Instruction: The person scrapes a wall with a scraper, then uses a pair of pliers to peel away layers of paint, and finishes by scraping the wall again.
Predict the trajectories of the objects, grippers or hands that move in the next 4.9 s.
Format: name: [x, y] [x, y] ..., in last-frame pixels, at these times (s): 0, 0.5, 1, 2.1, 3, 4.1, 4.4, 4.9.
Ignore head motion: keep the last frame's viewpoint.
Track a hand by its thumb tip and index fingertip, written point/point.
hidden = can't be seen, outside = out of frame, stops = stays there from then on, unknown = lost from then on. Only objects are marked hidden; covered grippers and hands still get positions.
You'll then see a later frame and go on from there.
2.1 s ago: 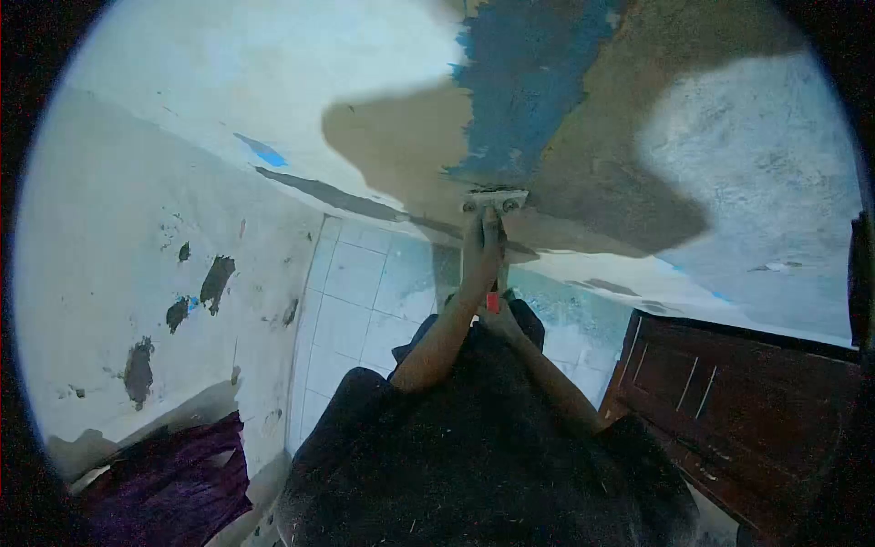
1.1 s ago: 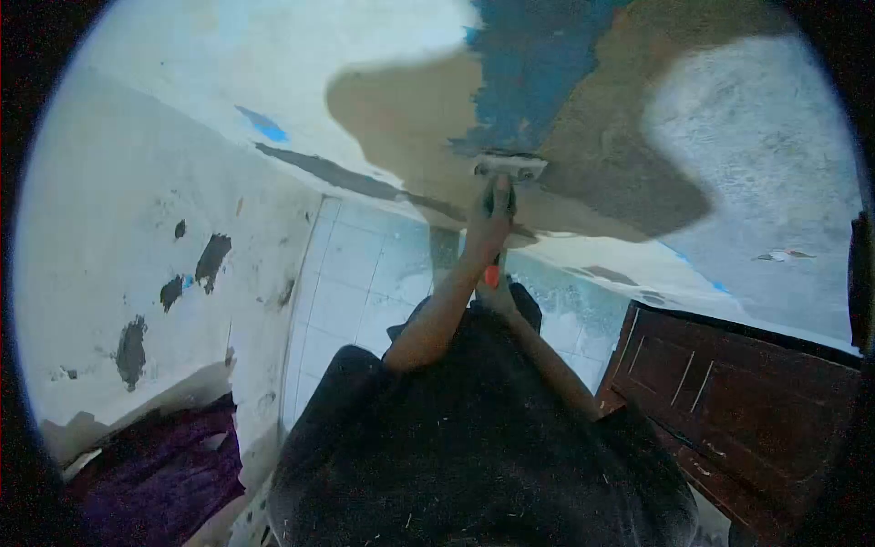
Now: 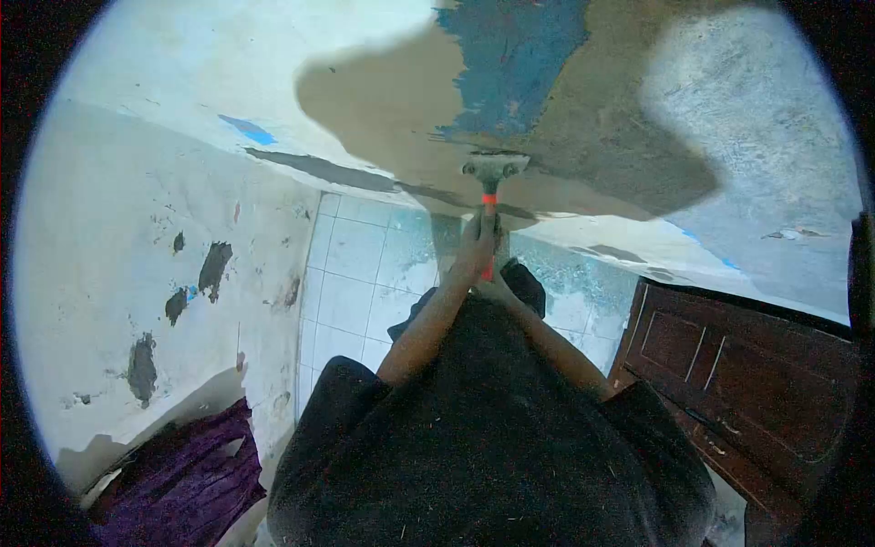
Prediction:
metal wall scraper with red and black handle: [489, 200] [486, 197] [486, 185] [482, 192] [486, 193] [487, 199] [486, 194] [496, 182]
right hand: [469, 275]/[469, 261] [469, 278]/[466, 269] [461, 276]/[462, 272] [460, 282]/[464, 284] [462, 284]/[469, 293] [459, 286]/[462, 286] [462, 284]/[461, 279] [468, 277]/[469, 277]

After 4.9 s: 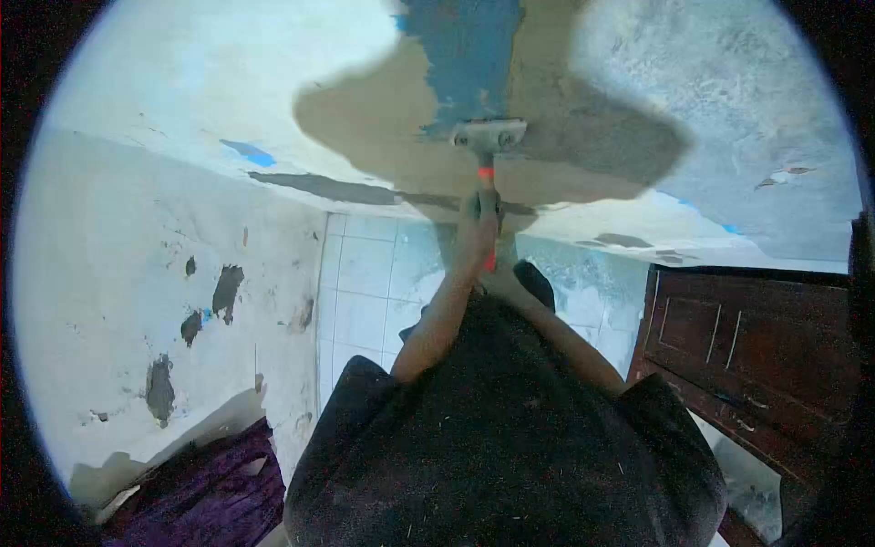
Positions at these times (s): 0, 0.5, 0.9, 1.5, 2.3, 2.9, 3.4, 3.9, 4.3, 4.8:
metal wall scraper with red and black handle: [487, 174] [485, 179] [480, 161] [489, 183] [479, 181] [479, 180] [475, 193] [477, 192] stops

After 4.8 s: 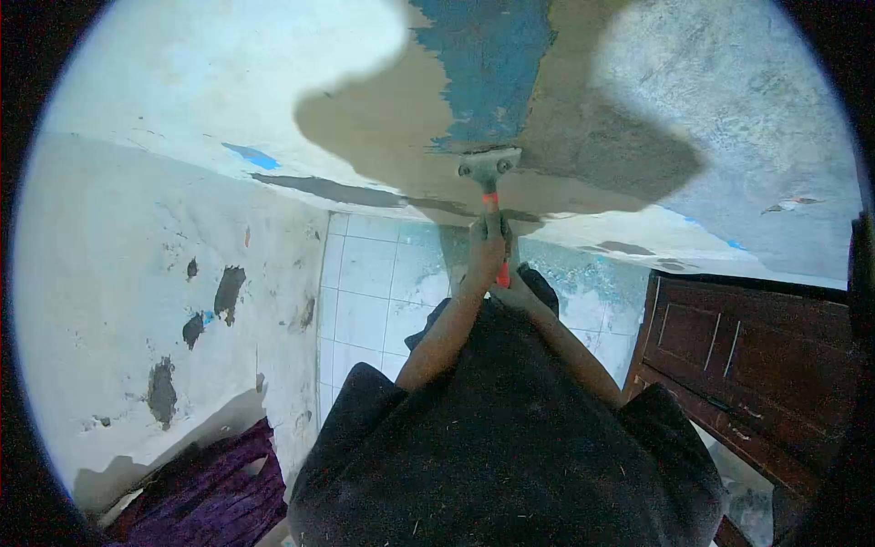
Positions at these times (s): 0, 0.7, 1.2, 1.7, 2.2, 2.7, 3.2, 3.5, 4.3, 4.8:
metal wall scraper with red and black handle: [491, 200] [493, 205] [491, 203] [491, 204] [492, 201] [489, 193] [482, 194] [489, 186] [480, 197] [440, 200]
left hand: [493, 212]/[504, 234] [495, 213]/[506, 239] [494, 215]/[505, 238] [491, 218]/[498, 231] [490, 211]/[505, 233] [490, 200]/[503, 229] [487, 206]/[499, 232] [489, 197]/[503, 226] [483, 208]/[499, 229] [443, 206]/[451, 217]
right hand: [485, 285]/[485, 281] [488, 290]/[489, 290] [489, 287]/[492, 288] [490, 287]/[494, 285] [490, 282]/[495, 284] [487, 274]/[493, 275] [487, 283]/[493, 276] [488, 282]/[492, 274] [478, 283]/[483, 273] [437, 282]/[436, 266]

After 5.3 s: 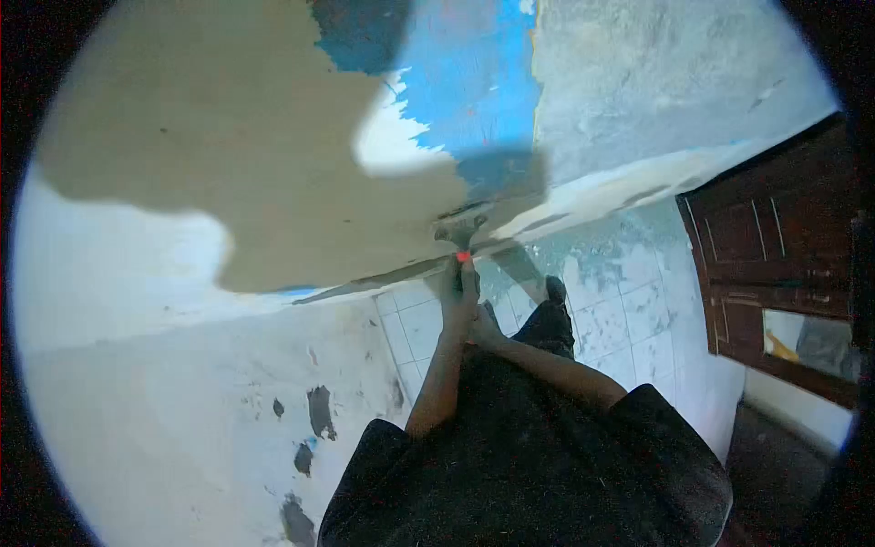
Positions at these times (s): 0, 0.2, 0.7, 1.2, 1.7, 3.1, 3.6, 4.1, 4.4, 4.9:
left hand: [468, 262]/[474, 260] [466, 267]/[465, 264] [457, 272]/[459, 283] [464, 270]/[466, 269] [472, 284]/[474, 292] [488, 316]/[485, 330] stops
right hand: [456, 327]/[458, 318] [450, 330]/[453, 322] [442, 337]/[446, 329] [431, 324]/[436, 319] [457, 327]/[459, 321] [470, 233]/[461, 263] [474, 230]/[465, 264] stops

